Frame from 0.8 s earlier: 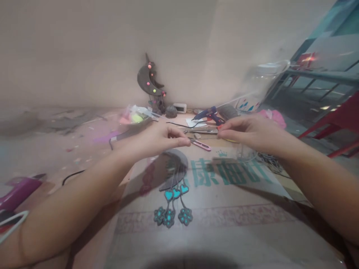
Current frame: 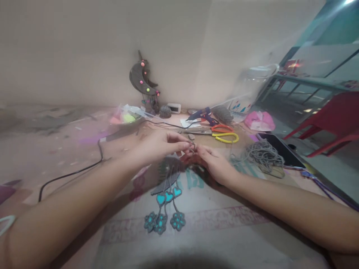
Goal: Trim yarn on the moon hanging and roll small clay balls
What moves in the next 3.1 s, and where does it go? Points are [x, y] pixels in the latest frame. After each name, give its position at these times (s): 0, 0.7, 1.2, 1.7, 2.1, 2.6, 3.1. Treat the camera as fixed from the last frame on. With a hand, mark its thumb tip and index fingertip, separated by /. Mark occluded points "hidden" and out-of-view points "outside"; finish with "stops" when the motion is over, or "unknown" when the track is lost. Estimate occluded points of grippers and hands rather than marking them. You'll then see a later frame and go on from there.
gray moon hanging with teal hearts and flowers: [171, 171] [171, 171] [171, 171] [173, 170] [174, 163] [154, 116] [133, 62]
left hand: [193, 146]/[191, 151] [193, 147]/[194, 151] [195, 157]/[193, 159] [160, 153]/[158, 152] [162, 145]/[167, 144] [143, 87]/[149, 93] [138, 37]/[143, 38]
right hand: [198, 144]/[183, 151] [189, 151]/[186, 160] [185, 158]/[189, 164] [186, 152]/[191, 156] [188, 151]/[190, 155] [190, 148]/[189, 156] [190, 147]/[188, 156]

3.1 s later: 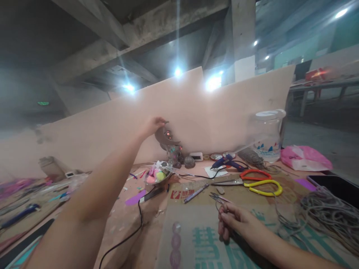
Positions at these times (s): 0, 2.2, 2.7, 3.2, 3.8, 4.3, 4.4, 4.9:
gray moon hanging with teal hearts and flowers: [163, 140] hidden [166, 143] [168, 142] [173, 142] outside outside outside
gray yarn strand: [219, 205] [218, 208] [218, 209] [218, 210] [221, 207] [233, 194] [229, 197] [224, 211]
right hand: [219, 213]/[222, 220] [216, 215]/[220, 222] [216, 216]/[220, 223] [215, 217]/[220, 223] [219, 213]/[222, 217] [231, 200]/[234, 199] [228, 205]/[233, 204] [222, 217]/[228, 221]

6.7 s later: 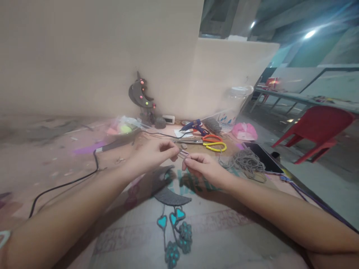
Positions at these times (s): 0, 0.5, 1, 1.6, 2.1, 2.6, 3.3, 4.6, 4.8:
gray moon hanging with teal hearts and flowers: [165, 196] [164, 195] [157, 188] [185, 173] [181, 193] [180, 190] stops
gray yarn strand: [182, 154] [183, 160] [187, 153] [205, 137] [183, 156] [171, 157] [172, 161] [174, 159] [172, 155]
scissors with yellow and orange handles: [206, 143] [206, 143] [206, 143] [206, 143] [206, 143] [206, 143] [206, 143] [203, 142] [210, 136]
left hand: [181, 150]/[177, 158] [172, 176]/[166, 168] [162, 165]/[162, 164] [172, 138]/[166, 137] [170, 165]/[170, 160] [171, 166]/[179, 148] [172, 163]/[172, 165] [171, 160]/[167, 164] [170, 156]/[167, 160]
right hand: [183, 160]/[184, 171] [183, 158]/[185, 168] [187, 151]/[189, 160] [206, 138]/[204, 152] [182, 159]/[184, 170] [170, 161]/[175, 171] [167, 161]/[172, 173] [209, 145]/[200, 137] [208, 142]/[206, 130]

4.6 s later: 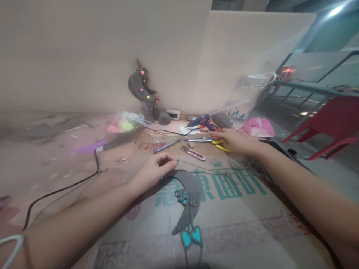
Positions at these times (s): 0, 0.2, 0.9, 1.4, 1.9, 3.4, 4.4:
gray yarn strand: [182, 161] [180, 157] [181, 160] [181, 160] [174, 156] [178, 160] [177, 163]
pink thread snips: [195, 154] [195, 154] [195, 154] [195, 147] [182, 164] stops
scissors with yellow and orange handles: [213, 140] [221, 134] [218, 139] stops
right hand: [219, 143]/[209, 135] [219, 140]/[215, 126] [216, 138]/[214, 134] [201, 149]/[196, 145] [184, 164]/[183, 175] [185, 162]/[185, 171] [184, 163]/[185, 172]

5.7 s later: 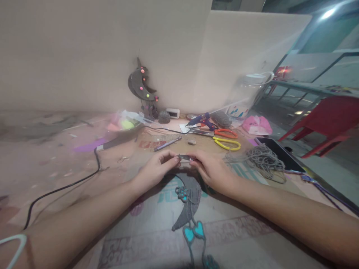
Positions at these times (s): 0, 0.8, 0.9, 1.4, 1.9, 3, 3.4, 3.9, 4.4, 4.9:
pink thread snips: [188, 158] [205, 148] stops
left hand: [182, 159]/[177, 163] [182, 164]/[183, 167] [182, 165]/[183, 167] [181, 165]/[184, 161] [177, 157]/[178, 159] [180, 157]/[178, 164] [176, 156]/[174, 164] [176, 156]/[175, 163] [181, 155]/[178, 162] [183, 162]/[184, 158]
right hand: [190, 162]/[185, 159] [193, 150]/[192, 152] [187, 157]/[188, 158] [184, 167]/[188, 171] [184, 174]/[191, 170] [186, 161]/[187, 164] [184, 159]/[186, 166] [183, 159]/[179, 159] [177, 163]/[179, 170] [180, 150]/[186, 161]

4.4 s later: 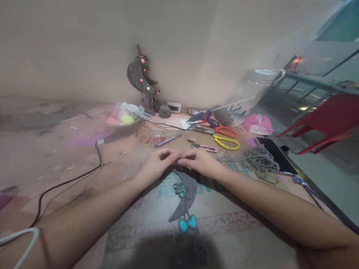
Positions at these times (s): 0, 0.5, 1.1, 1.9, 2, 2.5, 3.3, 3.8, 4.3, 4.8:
right hand: [176, 162]/[178, 168] [180, 151]/[185, 160] [178, 155]/[177, 156] [179, 159]/[180, 167] [178, 162]/[179, 168] [177, 164]/[180, 170] [177, 166]/[180, 171] [179, 159]/[180, 162] stops

